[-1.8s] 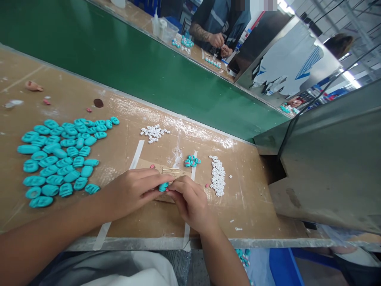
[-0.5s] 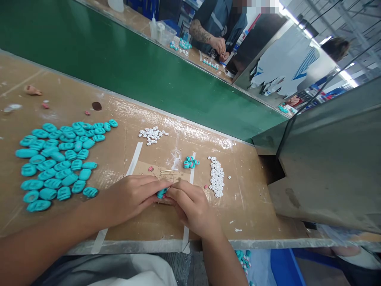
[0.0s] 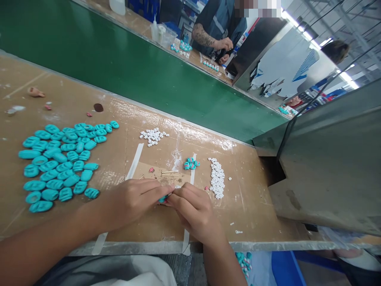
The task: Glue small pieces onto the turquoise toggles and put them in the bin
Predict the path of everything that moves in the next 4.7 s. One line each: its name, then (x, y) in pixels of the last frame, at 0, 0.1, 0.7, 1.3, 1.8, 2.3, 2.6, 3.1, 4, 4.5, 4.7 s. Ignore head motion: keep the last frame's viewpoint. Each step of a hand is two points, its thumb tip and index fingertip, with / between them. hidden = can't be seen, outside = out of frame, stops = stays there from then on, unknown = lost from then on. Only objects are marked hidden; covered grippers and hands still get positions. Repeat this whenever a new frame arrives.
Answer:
turquoise toggle: (163, 199) (163, 198) (163, 210) (166, 213) (169, 217) (169, 213) (170, 214) (171, 209) (173, 211) (180, 179) (195, 168)
left hand: (158, 194)/(174, 192) (157, 193)/(174, 192) (160, 208)/(175, 208) (164, 211)/(176, 212) (162, 220)/(181, 217) (165, 216)/(181, 215) (166, 216)/(182, 217) (165, 211)/(177, 209) (170, 217)/(181, 209) (163, 191)/(171, 177) (153, 166)/(157, 162)
right hand: (174, 200)/(164, 203) (174, 201)/(164, 205) (168, 209)/(172, 197) (161, 224)/(165, 220) (165, 229)/(171, 224) (169, 222)/(169, 217) (170, 224)/(172, 221) (171, 222)/(167, 209) (173, 222)/(177, 218) (182, 185)/(182, 184) (196, 175)/(195, 173)

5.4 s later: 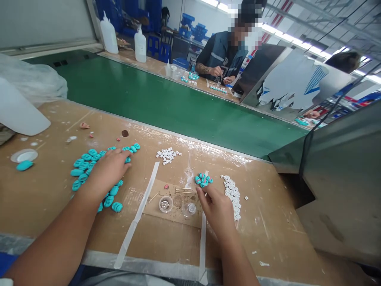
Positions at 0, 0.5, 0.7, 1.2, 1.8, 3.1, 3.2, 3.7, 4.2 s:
turquoise toggle: (128, 160) (149, 159) (164, 174) (166, 177) (174, 200) (174, 200) (173, 200) (164, 181) (167, 184)
left hand: (128, 163)/(132, 161) (152, 163)/(155, 157) (168, 179)/(167, 172) (170, 179)/(170, 174) (179, 205)/(178, 197) (180, 205)/(180, 197) (180, 204)/(179, 196) (169, 184)/(166, 177) (174, 190)/(170, 184)
right hand: (198, 189)/(202, 201) (175, 211)/(172, 204) (178, 207)/(171, 206) (192, 203)/(187, 204) (197, 206)/(193, 208) (194, 206)/(191, 211) (197, 205)/(193, 209) (179, 206)/(174, 210) (191, 205)/(185, 206)

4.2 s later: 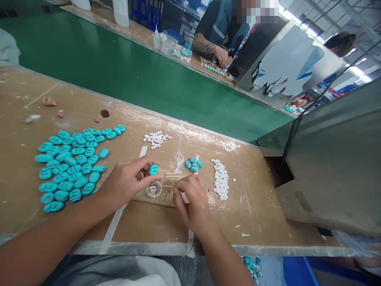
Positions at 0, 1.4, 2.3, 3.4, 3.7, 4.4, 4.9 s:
turquoise toggle: (154, 169) (161, 181) (147, 158) (151, 163) (151, 164) (156, 171) (164, 194)
small pink piece: hidden hidden hidden hidden hidden (204, 182) (170, 199)
left hand: (162, 175)/(158, 169) (169, 191)/(166, 179) (156, 164)/(152, 155) (159, 168)/(154, 159) (159, 169)/(154, 160) (164, 180)/(159, 169) (167, 201)/(172, 189)
right hand: (180, 190)/(174, 191) (187, 192)/(182, 193) (178, 187)/(174, 179) (214, 191)/(212, 195) (209, 184)/(207, 188) (203, 183)/(203, 186) (170, 204)/(170, 203)

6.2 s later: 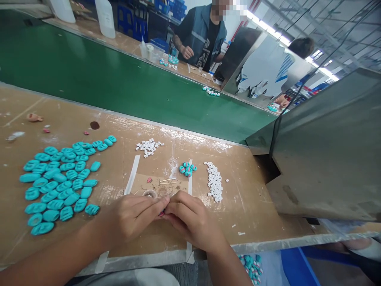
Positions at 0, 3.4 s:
left hand: (157, 214)/(174, 200) (237, 284)/(224, 256)
right hand: (165, 215)/(163, 215) outside/(211, 267)

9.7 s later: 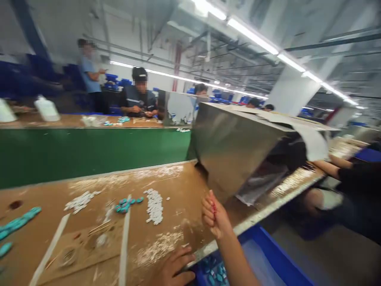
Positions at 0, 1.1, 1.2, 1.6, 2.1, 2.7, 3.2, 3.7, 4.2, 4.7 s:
turquoise toggle: hidden hidden hidden hidden hidden hidden outside outside (9, 285) (31, 231)
bunch of small pink pieces: (214, 209) hidden hidden hidden outside stops
left hand: (190, 283)/(194, 279) outside outside (37, 243)/(34, 249) outside/(15, 245) outside outside/(25, 271) outside/(47, 260) outside/(39, 271) (30, 230)/(42, 222)
right hand: (213, 191)/(212, 208) outside outside outside (56, 273)/(49, 273) (66, 247)/(65, 247) outside outside/(7, 275) (16, 283)/(10, 285) (53, 260)/(51, 259)

